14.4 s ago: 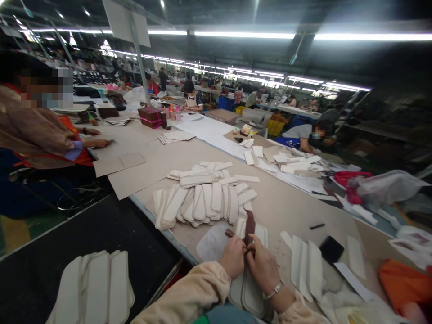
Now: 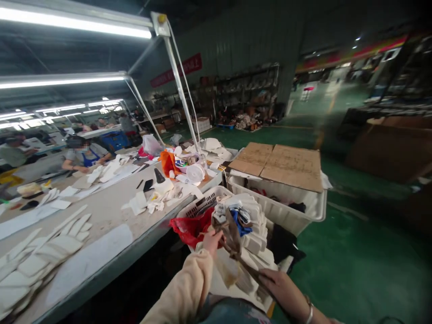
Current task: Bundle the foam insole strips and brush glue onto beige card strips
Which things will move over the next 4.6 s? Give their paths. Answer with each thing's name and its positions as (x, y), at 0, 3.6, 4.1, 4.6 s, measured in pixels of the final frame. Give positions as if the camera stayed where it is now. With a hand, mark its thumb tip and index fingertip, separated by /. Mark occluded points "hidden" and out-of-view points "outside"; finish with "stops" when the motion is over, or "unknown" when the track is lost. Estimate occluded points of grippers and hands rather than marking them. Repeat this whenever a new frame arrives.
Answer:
long tan fabric strip: (234, 248) (108, 235) (67, 263) (67, 263)

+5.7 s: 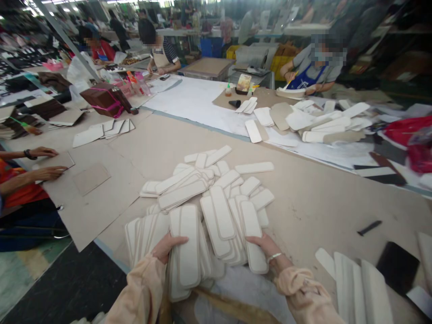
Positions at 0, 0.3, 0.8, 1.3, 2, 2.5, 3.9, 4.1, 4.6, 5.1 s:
stack of white foam insole strips: (213, 238) (222, 255) (234, 245) (236, 248) (254, 261) (241, 253) (304, 280) (289, 271) (290, 282) (288, 281)
left hand: (187, 239)/(189, 234) (187, 244)/(192, 235) (219, 227)/(212, 222) unknown
right hand: (247, 238)/(246, 233) (273, 265)/(268, 260) (252, 249)/(252, 237) (250, 242)/(246, 234) (285, 267)/(276, 255) (246, 241)/(255, 233) (306, 277)/(323, 253) (296, 274)/(312, 251) (324, 294)/(327, 268) (341, 303)/(347, 277)

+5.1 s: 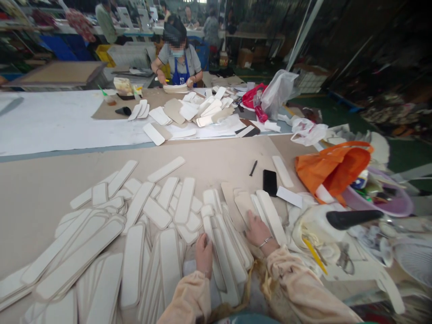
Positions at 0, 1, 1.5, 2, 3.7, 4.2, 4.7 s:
stack of white foam insole strips: (222, 247) (222, 245) (223, 245) (222, 244) (222, 250) (221, 247) (221, 216)
right hand: (253, 231)/(251, 211) (234, 218)/(238, 198) (237, 218)/(243, 198) (239, 218)/(237, 198) (228, 236)/(234, 223) (212, 252)/(224, 221) (221, 228)/(227, 200)

